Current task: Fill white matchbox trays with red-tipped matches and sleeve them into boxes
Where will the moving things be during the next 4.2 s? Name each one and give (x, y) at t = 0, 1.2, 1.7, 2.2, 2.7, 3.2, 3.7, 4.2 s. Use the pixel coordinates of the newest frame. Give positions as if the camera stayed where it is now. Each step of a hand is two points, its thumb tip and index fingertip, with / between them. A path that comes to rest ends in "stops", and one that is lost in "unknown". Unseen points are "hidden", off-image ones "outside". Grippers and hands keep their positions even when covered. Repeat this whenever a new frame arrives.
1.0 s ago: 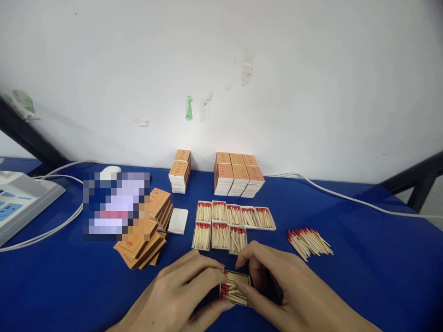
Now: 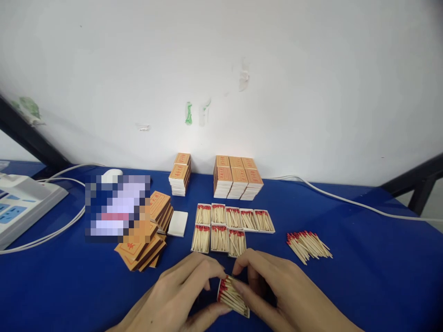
white tray filled with matches: (234, 296) (230, 296) (232, 298) (234, 297) (268, 256) (259, 249) (257, 246) (256, 246)
left hand: (224, 298)/(228, 286) (226, 297)/(221, 273) (215, 305)/(224, 302) (213, 302)/(227, 292) (205, 277)/(216, 275) (202, 277)/(215, 278) (200, 281)/(217, 283) unknown
right hand: (235, 281)/(237, 288) (228, 316)/(219, 271) (243, 323)/(223, 283) (248, 319)/(226, 288) (273, 268)/(261, 241) (271, 258)/(261, 244) (269, 252)/(264, 238) (274, 231)/(269, 221)

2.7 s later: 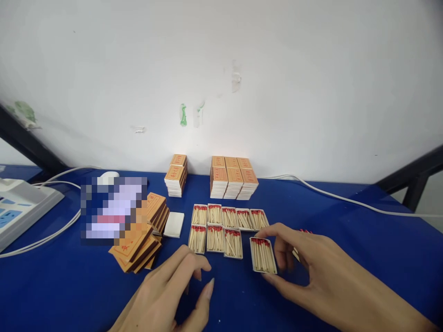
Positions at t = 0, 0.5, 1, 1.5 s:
white tray filled with matches: (263, 255) (254, 249) (252, 246) (252, 245)
right hand: (269, 267)/(257, 240) (266, 257)/(256, 244) (264, 251)/(259, 237) (268, 230)/(264, 221)

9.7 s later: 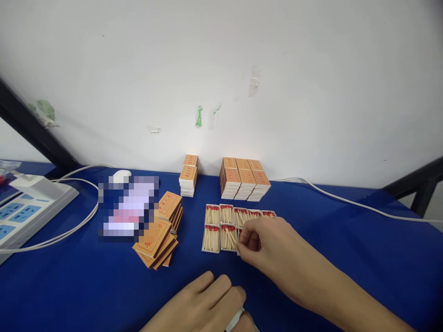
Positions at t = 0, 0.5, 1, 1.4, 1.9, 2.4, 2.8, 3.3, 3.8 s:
right hand: (247, 245)/(248, 260) (241, 235)/(250, 254) (239, 231)/(245, 247) (238, 227)/(228, 229) (240, 230)/(230, 232) (240, 228)/(225, 231) (259, 212)/(251, 216) (261, 213)/(257, 220) (262, 215)/(257, 220)

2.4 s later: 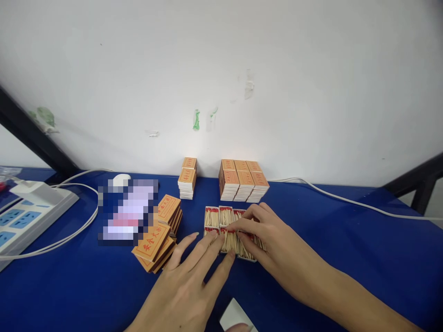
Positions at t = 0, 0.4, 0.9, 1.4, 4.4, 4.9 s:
right hand: (240, 230)/(225, 234) (259, 214)/(251, 218) (260, 215)/(256, 222) (261, 217)/(257, 221) (300, 242)/(304, 254) (287, 256)/(295, 261)

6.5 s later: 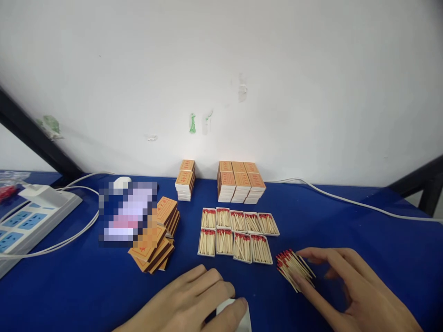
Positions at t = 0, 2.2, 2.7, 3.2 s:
right hand: (291, 268)/(296, 253) (295, 268)/(294, 277) (286, 267)/(294, 285) (287, 265)/(295, 285)

